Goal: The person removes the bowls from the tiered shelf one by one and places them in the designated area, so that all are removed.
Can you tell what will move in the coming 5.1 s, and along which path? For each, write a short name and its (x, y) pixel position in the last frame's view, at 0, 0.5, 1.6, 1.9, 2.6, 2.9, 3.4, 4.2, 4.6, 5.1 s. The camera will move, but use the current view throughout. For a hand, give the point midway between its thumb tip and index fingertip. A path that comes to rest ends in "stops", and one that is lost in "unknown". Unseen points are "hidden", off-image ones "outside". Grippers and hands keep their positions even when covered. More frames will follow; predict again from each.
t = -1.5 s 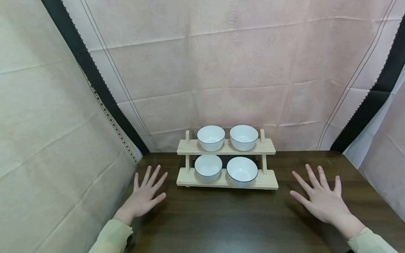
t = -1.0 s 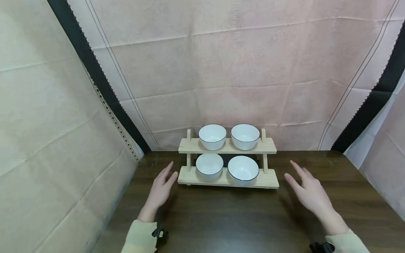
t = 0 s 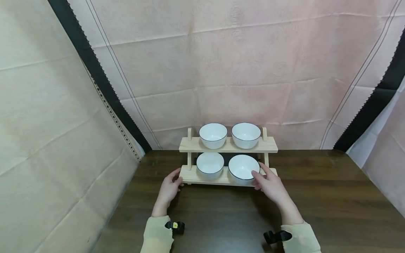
white bowl with dark rim: (244, 169) (244, 170) (244, 169) (244, 170) (241, 175) (239, 179) (233, 189) (203, 204) (197, 206) (194, 200)
right hand: (254, 166) (254, 167) (254, 167) (255, 168) (253, 171) (250, 174) (241, 181) (212, 194) (203, 192) (201, 188)

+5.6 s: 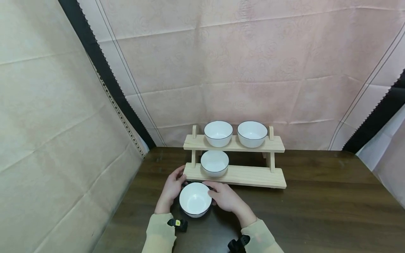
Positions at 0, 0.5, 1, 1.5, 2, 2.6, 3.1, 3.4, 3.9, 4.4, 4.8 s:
right hand: (204, 187) (203, 188) (202, 188) (202, 188) (205, 184) (219, 173) (226, 159) (224, 160) stops

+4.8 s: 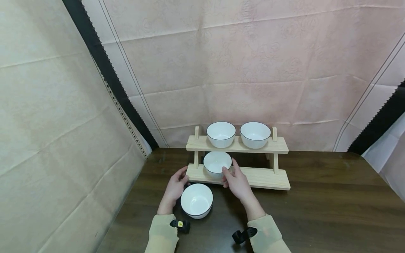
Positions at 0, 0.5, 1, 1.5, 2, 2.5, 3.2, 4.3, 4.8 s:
white bowl with dark rim: (218, 164) (217, 164) (218, 164) (217, 165) (217, 166) (218, 166) (217, 168) (226, 182) (230, 189)
right hand: (226, 162) (226, 162) (226, 163) (226, 163) (228, 164) (228, 164) (228, 165) (235, 176) (237, 180)

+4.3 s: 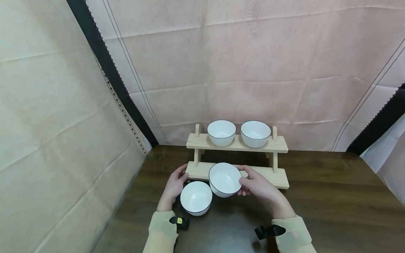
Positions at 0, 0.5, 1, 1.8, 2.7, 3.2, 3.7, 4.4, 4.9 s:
white bowl with dark rim: (225, 180) (230, 187) (232, 198) (232, 204) stops
right hand: (235, 175) (237, 179) (236, 185) (234, 189) stops

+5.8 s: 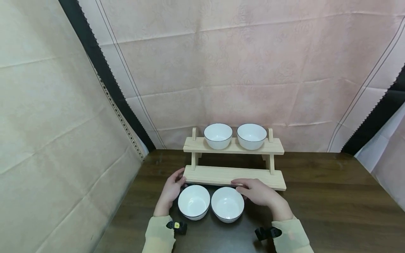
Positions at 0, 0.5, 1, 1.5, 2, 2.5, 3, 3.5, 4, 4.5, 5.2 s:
left hand: (183, 172) (182, 165) (179, 148) (184, 141) stops
right hand: (232, 185) (237, 170) (262, 147) (265, 133) (261, 132) (262, 132) (262, 132) (263, 134) (264, 135) (265, 136) (270, 140)

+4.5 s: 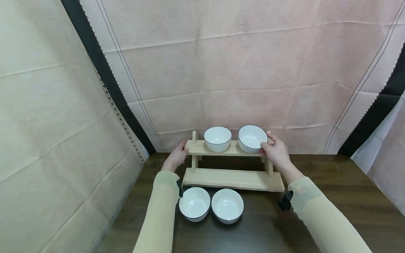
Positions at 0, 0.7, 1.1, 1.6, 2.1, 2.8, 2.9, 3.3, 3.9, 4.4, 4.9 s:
white bowl with dark rim: (252, 139) (257, 140) (263, 146) (268, 156) (268, 161) (265, 186) (264, 192) (266, 203) (265, 209) stops
right hand: (263, 138) (268, 142) (273, 150) (278, 161) (279, 161) (272, 176) (270, 180) (267, 188) (264, 192) stops

